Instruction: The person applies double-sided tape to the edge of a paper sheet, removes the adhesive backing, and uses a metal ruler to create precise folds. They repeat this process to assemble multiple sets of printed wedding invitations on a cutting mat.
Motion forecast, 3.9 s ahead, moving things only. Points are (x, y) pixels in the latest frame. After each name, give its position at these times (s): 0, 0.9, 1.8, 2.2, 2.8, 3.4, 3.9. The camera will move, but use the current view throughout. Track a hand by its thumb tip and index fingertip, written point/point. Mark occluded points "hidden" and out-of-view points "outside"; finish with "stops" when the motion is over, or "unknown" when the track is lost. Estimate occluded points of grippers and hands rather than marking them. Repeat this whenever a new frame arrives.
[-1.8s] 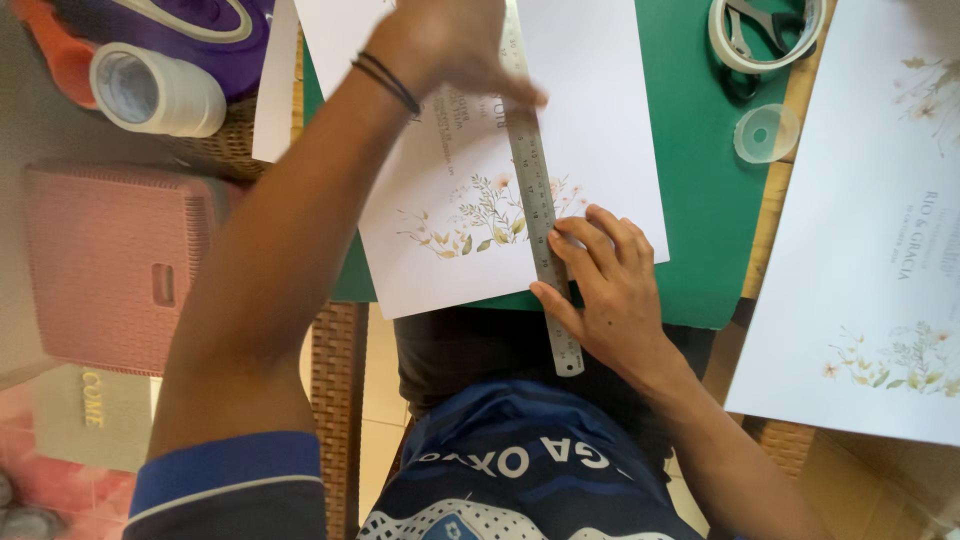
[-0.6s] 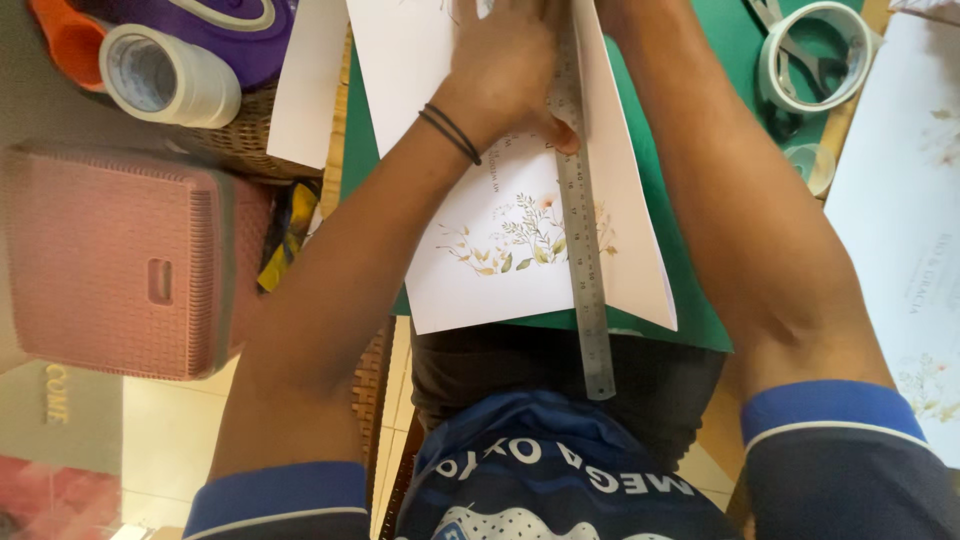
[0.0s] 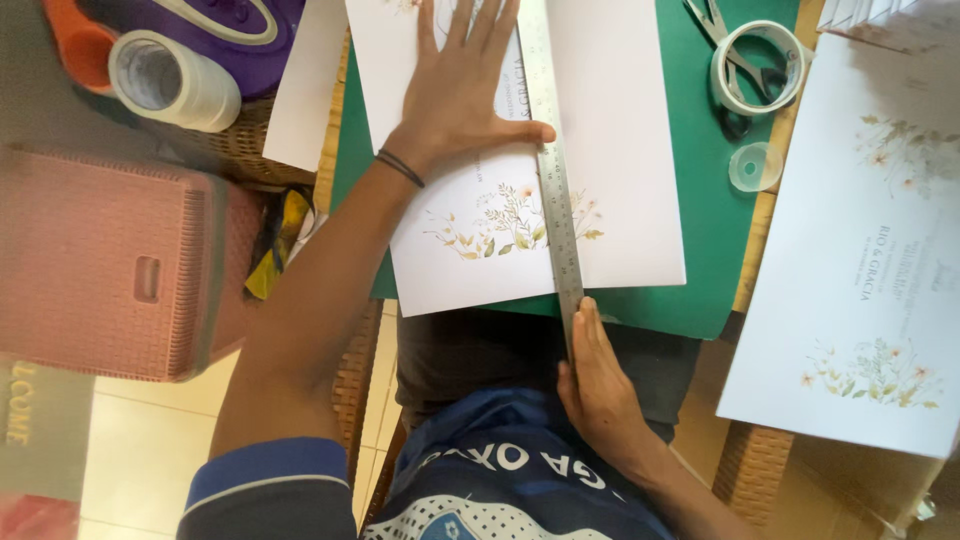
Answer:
floral printed invitation sheet: (518, 143) (478, 131) (469, 137) (475, 140) (466, 128) (666, 255) (450, 152)
metal ruler: (552, 165) (549, 157) (537, 190) (541, 185) (588, 165) (649, 118) (642, 150)
left hand: (554, 145)/outside (522, 86)/outside (551, 244)/(521, 81) (546, 245)/(526, 79) (596, 268)/(589, 109) (787, 446)/(863, 311) (416, 14)/outside
right hand: (559, 365)/(586, 306) (552, 313)/(562, 251) unknown

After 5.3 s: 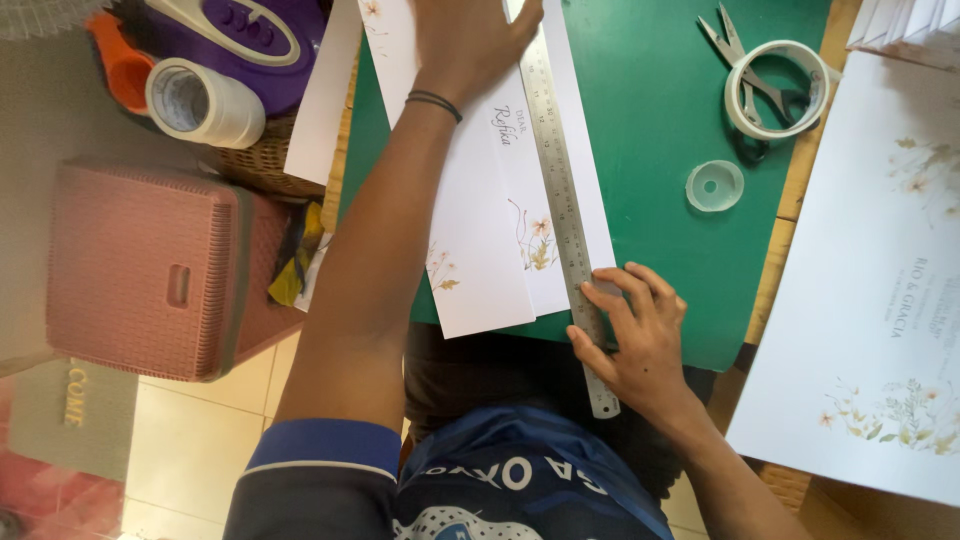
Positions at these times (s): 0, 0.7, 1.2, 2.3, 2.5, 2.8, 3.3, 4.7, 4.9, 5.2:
floral printed invitation sheet: (487, 150) (494, 155) (492, 153) (497, 170) (494, 173) (476, 165) (503, 132) (491, 136) stops
metal ruler: (559, 195) (572, 195) (578, 197) (564, 195) (567, 204) (554, 206) (671, 193) (552, 186) (558, 195) (554, 199)
clear round plastic lid: (714, 186) (714, 186) (714, 186) (714, 186) (714, 186) (714, 186) (714, 186) hidden hidden (621, 357)
left hand: outside/(510, 0) (526, 35)/(499, 50) (549, 97)/(502, 71) (548, 155)/(539, 51) (546, 164)/(534, 25) (542, 159)/(521, 37) (574, 159)/(573, 37) (572, 211)/(541, 61) stops
right hand: (573, 331)/(590, 289) (578, 320)/(608, 270) (578, 316)/(600, 282) outside outside (569, 381)/(605, 290) (695, 319)/(699, 267) (588, 13)/(588, 5) (571, 30)/(578, 26) (623, 381)/(616, 352)

